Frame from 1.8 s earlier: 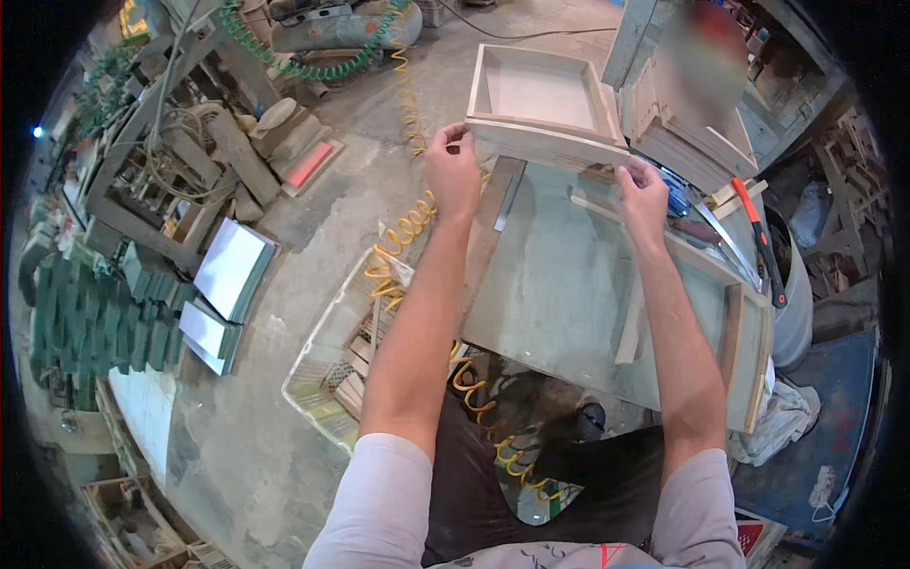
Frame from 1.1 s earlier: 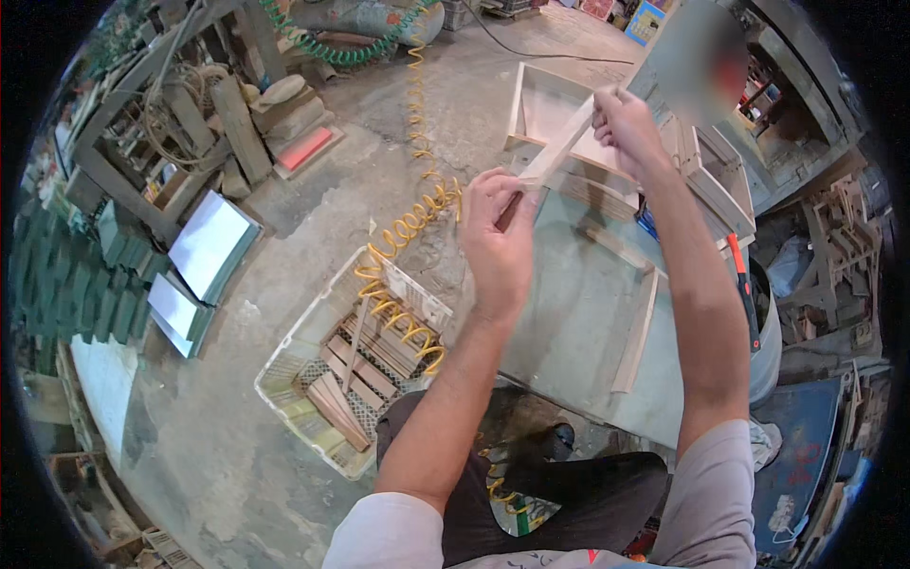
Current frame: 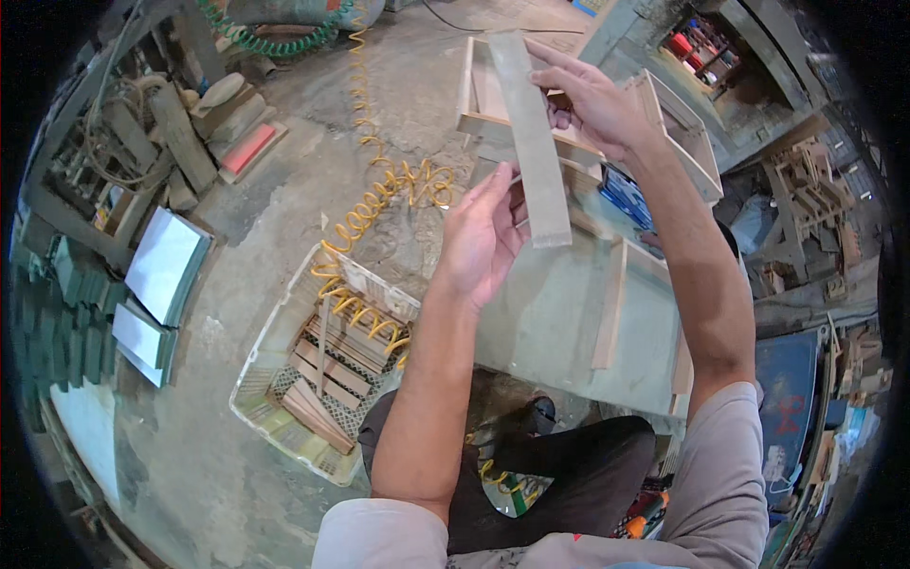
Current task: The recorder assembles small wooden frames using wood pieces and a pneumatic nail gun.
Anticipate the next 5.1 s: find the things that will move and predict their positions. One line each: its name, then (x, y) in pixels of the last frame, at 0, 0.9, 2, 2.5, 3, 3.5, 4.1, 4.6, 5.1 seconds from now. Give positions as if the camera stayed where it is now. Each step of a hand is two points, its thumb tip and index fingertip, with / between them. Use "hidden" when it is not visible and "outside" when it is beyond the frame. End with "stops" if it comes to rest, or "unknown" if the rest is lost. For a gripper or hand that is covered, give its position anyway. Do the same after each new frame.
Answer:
long wooden slat: (530, 139) (566, 222) (555, 225) (581, 199) (641, 259) (644, 261) (646, 262) stops
short wooden slat: (610, 304) (604, 305) (582, 312) (573, 318) (621, 288) (638, 289) (617, 311) stops
long wooden slat: (651, 263) (651, 263) (633, 258) (637, 288) (658, 360) (658, 374) (665, 378) (660, 378) (653, 369)
short wooden slat: (682, 367) (682, 367) (673, 346) (681, 371) (694, 435) (693, 445) (696, 450) (695, 449) (698, 442)
left hand: (500, 162)/(529, 155) (570, 244)/(568, 227) (571, 248)/(553, 225) (581, 248)/(565, 214) (626, 273)/(631, 256) (630, 274)/(630, 261) (633, 259)/(634, 249) (636, 257)/(640, 249) (640, 395)/(633, 369)
right hand: (533, 76)/(516, 48) (593, 275)/(602, 272) (672, 292)/(684, 273) (686, 310)/(688, 300) (702, 383)/(706, 370) (700, 395)/(704, 384) (704, 401)/(709, 390) (700, 398)/(704, 390) (683, 376)/(690, 360)

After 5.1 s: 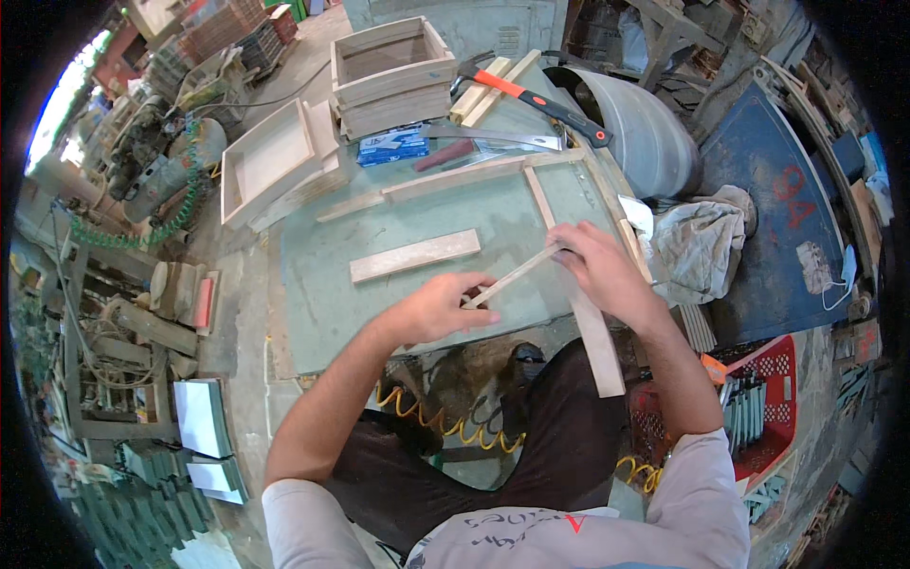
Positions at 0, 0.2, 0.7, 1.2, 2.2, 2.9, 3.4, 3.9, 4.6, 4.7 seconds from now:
short wooden slat: (415, 255) (415, 255) (415, 255) (415, 255) (415, 255) (424, 255) (461, 261) (412, 258) stops
long wooden slat: (512, 276) (454, 270) (413, 259) (398, 254) (336, 239) (321, 232) (360, 257) stops
short wooden slat: (594, 333) (573, 309) (551, 252) (553, 231) (542, 218) stops
left hand: (498, 315)/(492, 290) (471, 306)/(466, 288) (435, 274)/(430, 262) (414, 252)/(413, 252) (310, 223)/(355, 224) (304, 228)/(345, 222) (353, 242)/(371, 243) (339, 237)/(359, 247) stops
right hand: (559, 258)/(554, 235) (533, 238)/(535, 190) (535, 237)/(548, 184) (548, 230)/(548, 188) (470, 250)/(463, 204) (466, 272)/(462, 245) (471, 255)/(466, 253) (412, 260)/(424, 261) (404, 259)/(415, 256) (404, 257)/(415, 255)

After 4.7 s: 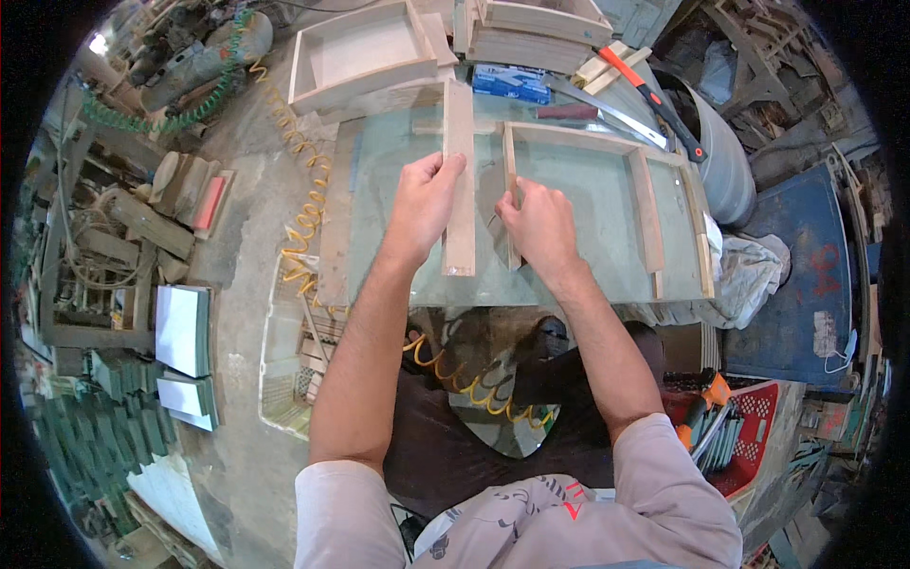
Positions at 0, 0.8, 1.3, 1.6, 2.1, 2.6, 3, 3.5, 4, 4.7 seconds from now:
long wooden slat: (459, 178) (516, 199) (597, 276) (587, 274) (590, 268) (587, 269) stops
left hand: (459, 153)/(468, 177) (527, 192)/(536, 194) (514, 266)/(519, 244) (497, 278)/(494, 258) (505, 274)/(498, 258) (493, 273)/(488, 262) (484, 273)/(479, 262) (490, 273)/(485, 263) (496, 274)/(503, 257) (496, 273)/(500, 254)
right hand: (505, 197)/(514, 198) (562, 195)/(567, 183) (618, 293)/(613, 273) (592, 282)/(583, 268) (594, 275)/(588, 263) (655, 284)/(668, 269) (653, 280)/(657, 270) stops

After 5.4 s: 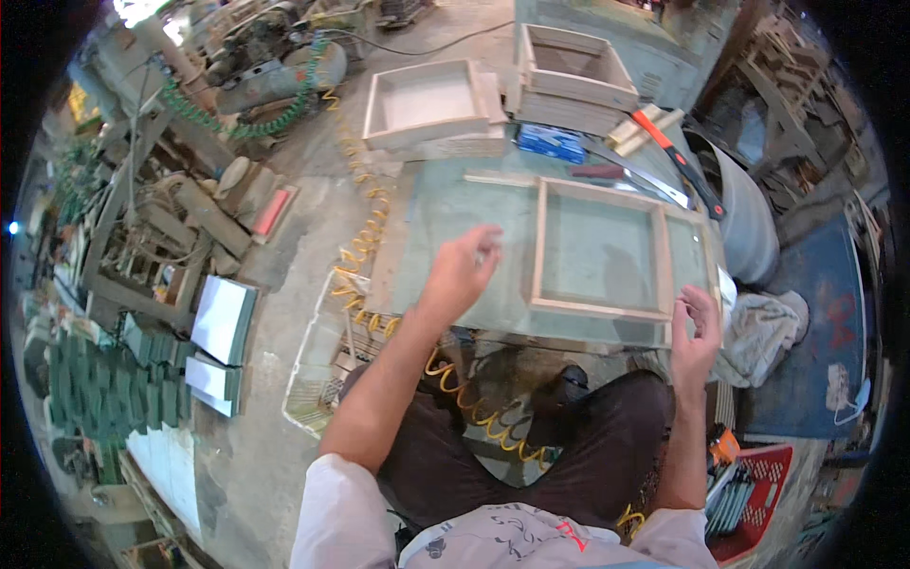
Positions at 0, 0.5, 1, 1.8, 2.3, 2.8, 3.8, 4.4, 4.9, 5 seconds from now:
assembled rectangular wooden frame: (425, 102) (430, 102) (584, 216) (610, 244) (619, 242) (619, 240) (638, 253) (602, 256) (630, 238) (631, 236)
left hand: (500, 256)/(499, 228) (416, 138)/(428, 126) (560, 311)/(593, 288) (537, 228)/(545, 215) (543, 223)/(553, 212) (551, 224)/(554, 207) (518, 184)/(531, 187) (550, 235)/(548, 244) (578, 223)/(562, 225) (578, 220)/(559, 215)
right hand: (680, 307)/(686, 291) (601, 312)/(603, 300) (645, 251)/(651, 223) (679, 272)/(681, 246) (687, 269)/(690, 244) (689, 267)/(690, 245) (697, 274)/(693, 249) (706, 290)/(720, 237) (698, 267)/(700, 247) (697, 267)/(698, 246)

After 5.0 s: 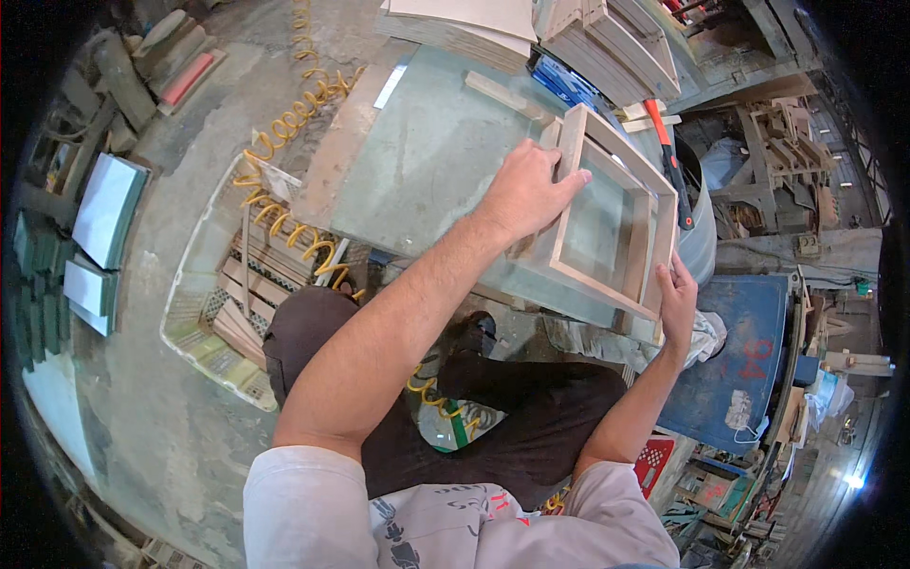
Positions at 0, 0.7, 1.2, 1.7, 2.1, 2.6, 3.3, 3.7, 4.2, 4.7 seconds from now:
assembled rectangular wooden frame: (614, 212) (604, 210) (606, 210) (604, 210) (605, 212) (604, 210) (605, 210) (618, 175) outside outside
left hand: (588, 180)/(554, 162) (576, 168)/(546, 157) (568, 161)/(555, 177) (569, 165)/(557, 170) (567, 163)/(554, 180) (566, 162)/(554, 178) (568, 169)/(555, 175) (552, 113)/(554, 120) (358, 82)/(397, 73) (412, 55)/(436, 58)
right hand: (660, 265)/(662, 245) (654, 258)/(658, 239) (659, 256)/(648, 256) (662, 256)/(651, 263) (660, 257)/(650, 266) (658, 258)/(648, 267) (657, 259)/(658, 282) (678, 241)/(678, 259) (533, 10)/(535, 31) (563, 24)/(572, 42)

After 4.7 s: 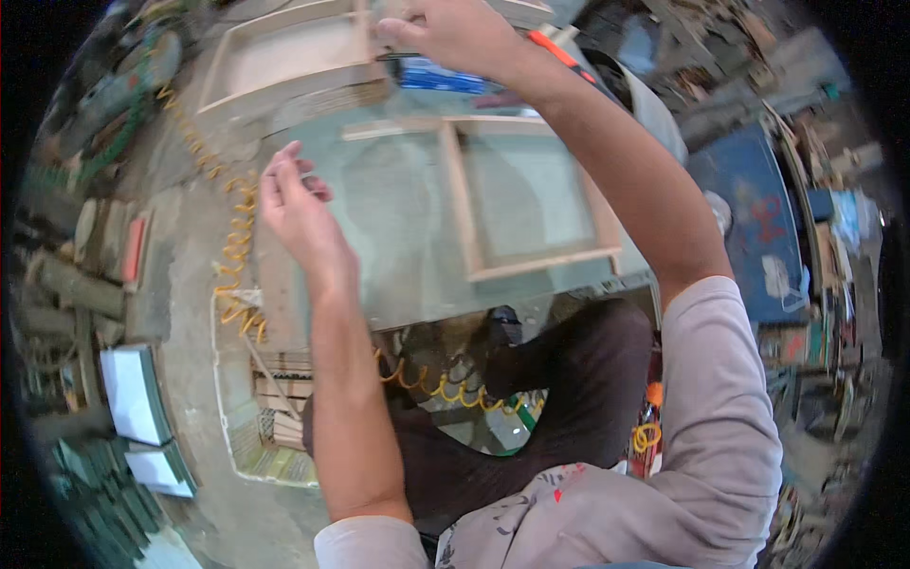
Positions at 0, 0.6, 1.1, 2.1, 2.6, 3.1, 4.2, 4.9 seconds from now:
orange pneumatic nail gun: hidden (674, 368) (674, 368) (674, 368) (674, 368) (674, 368) (669, 374) (645, 341)
left hand: (279, 159)/(304, 143) (597, 263)/(608, 246) (581, 253)/(594, 240) (541, 138)/(558, 122) (590, 201)/(606, 175) (575, 257)/(593, 230) (582, 250)/(589, 234) (583, 249)/(597, 232)
right hand: (395, 27)/(420, 34) (674, 323)/(672, 304) (641, 294)/(635, 275) (627, 204)/(619, 193) (657, 210)/(649, 196) (687, 224)/(678, 211) (656, 383)/(683, 368) (657, 361)/(660, 320)

